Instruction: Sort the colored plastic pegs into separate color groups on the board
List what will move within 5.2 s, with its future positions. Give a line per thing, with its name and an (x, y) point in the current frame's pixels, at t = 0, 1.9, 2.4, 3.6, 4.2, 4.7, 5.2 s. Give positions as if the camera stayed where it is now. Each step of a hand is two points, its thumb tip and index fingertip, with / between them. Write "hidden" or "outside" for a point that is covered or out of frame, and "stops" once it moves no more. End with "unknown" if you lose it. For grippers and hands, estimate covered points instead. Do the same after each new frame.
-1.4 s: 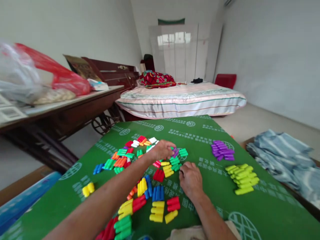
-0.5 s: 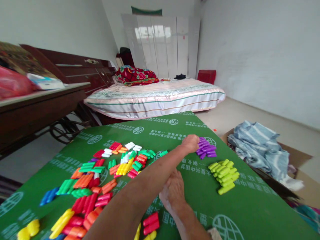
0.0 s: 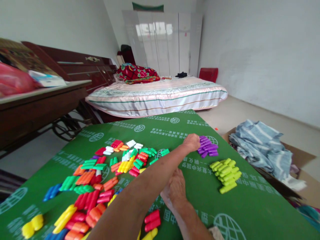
purple peg block: hidden (68, 188) hidden (145, 191) (146, 196) (149, 193) (149, 192)
left hand: (203, 144)/(199, 144) (94, 203)/(96, 198) (91, 178)/(88, 176) (148, 195)/(158, 174) (147, 202)/(158, 180) (99, 166)/(98, 164) (98, 168)/(95, 168)
right hand: (161, 177)/(159, 171) (167, 187)/(168, 183) (167, 188)/(169, 183) (158, 191)/(155, 176) (155, 195)/(153, 184) (155, 196)/(155, 185) (155, 195)/(156, 185)

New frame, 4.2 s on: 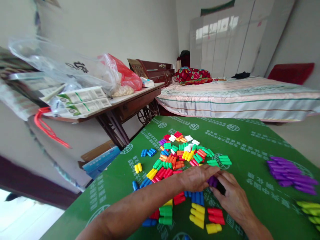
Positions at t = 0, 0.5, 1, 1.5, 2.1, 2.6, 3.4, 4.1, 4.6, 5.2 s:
purple peg block: (213, 181) (213, 180) (213, 179) (214, 176) (234, 167) (283, 154) (289, 164) hidden hidden hidden
purple peg block: (163, 142) (164, 141) (163, 141) (184, 159) (186, 160) (186, 161) (187, 161) (187, 159) (195, 198) outside
left hand: (209, 187)/(221, 174) (168, 142)/(166, 140) (166, 143)/(163, 142) (184, 164)/(186, 158) (185, 164)/(187, 158) (186, 165)/(187, 158) (186, 165)/(187, 158) (187, 164)/(188, 157) (188, 206)/(198, 188) outside
right hand: (214, 185)/(212, 174) (213, 185)/(213, 176) (213, 185)/(213, 176) (215, 181)/(214, 173) (229, 170)/(233, 168) (274, 152)/(283, 155) (285, 164)/(297, 167) (218, 178)/(216, 168) (201, 212)/(195, 201) outside

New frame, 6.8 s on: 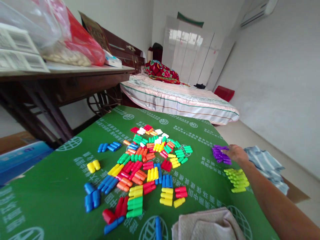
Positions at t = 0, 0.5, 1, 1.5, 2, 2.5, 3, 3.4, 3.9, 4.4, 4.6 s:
right hand: (223, 150)/(227, 153) (223, 150)/(229, 153) (198, 180)/(198, 172) (177, 206)/(181, 188) (178, 206)/(180, 190) (178, 204)/(180, 190) (177, 202)/(180, 188) (179, 201)/(184, 182) (180, 201)/(183, 183) (180, 200)/(182, 186) (180, 201)/(182, 186)

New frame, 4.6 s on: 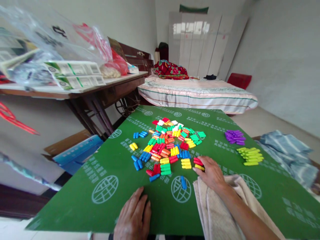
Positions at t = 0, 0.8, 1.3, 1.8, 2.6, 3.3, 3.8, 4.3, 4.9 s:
left hand: (149, 206)/(147, 197) (149, 205)/(147, 196) (150, 205)/(147, 195) (147, 198)/(145, 189) (146, 199)/(146, 193) stops
right hand: (196, 167)/(197, 158) (197, 166)/(196, 158) (197, 165)/(196, 157) (200, 161)/(198, 154) (198, 161)/(198, 164) stops

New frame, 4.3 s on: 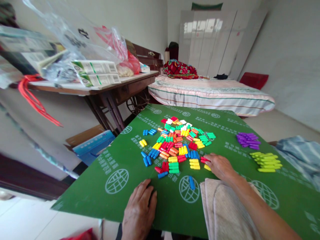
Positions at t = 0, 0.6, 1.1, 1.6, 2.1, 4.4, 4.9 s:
red peg block: (205, 160) (205, 160) (205, 160) (202, 158) (202, 157) (239, 158) (242, 159)
right hand: (206, 161)/(204, 163) (205, 161)/(204, 164) (205, 160)/(203, 162) (204, 158)/(203, 160) (204, 158)/(202, 159) (244, 162)/(240, 163) (246, 162)/(241, 158)

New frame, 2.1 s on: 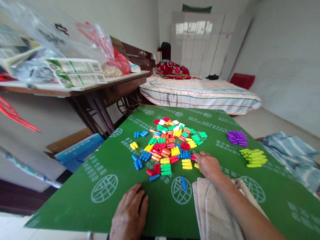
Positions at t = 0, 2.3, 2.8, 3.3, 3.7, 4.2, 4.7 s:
red peg block: (194, 157) (230, 157) (232, 157) (232, 155) (232, 155) (236, 156) (236, 156)
right hand: (196, 159)/(195, 159) (234, 160)/(231, 161) (236, 160)/(231, 156) (233, 158)/(232, 160) (230, 158)/(228, 156) (188, 149)/(187, 150) (175, 162)/(175, 160)

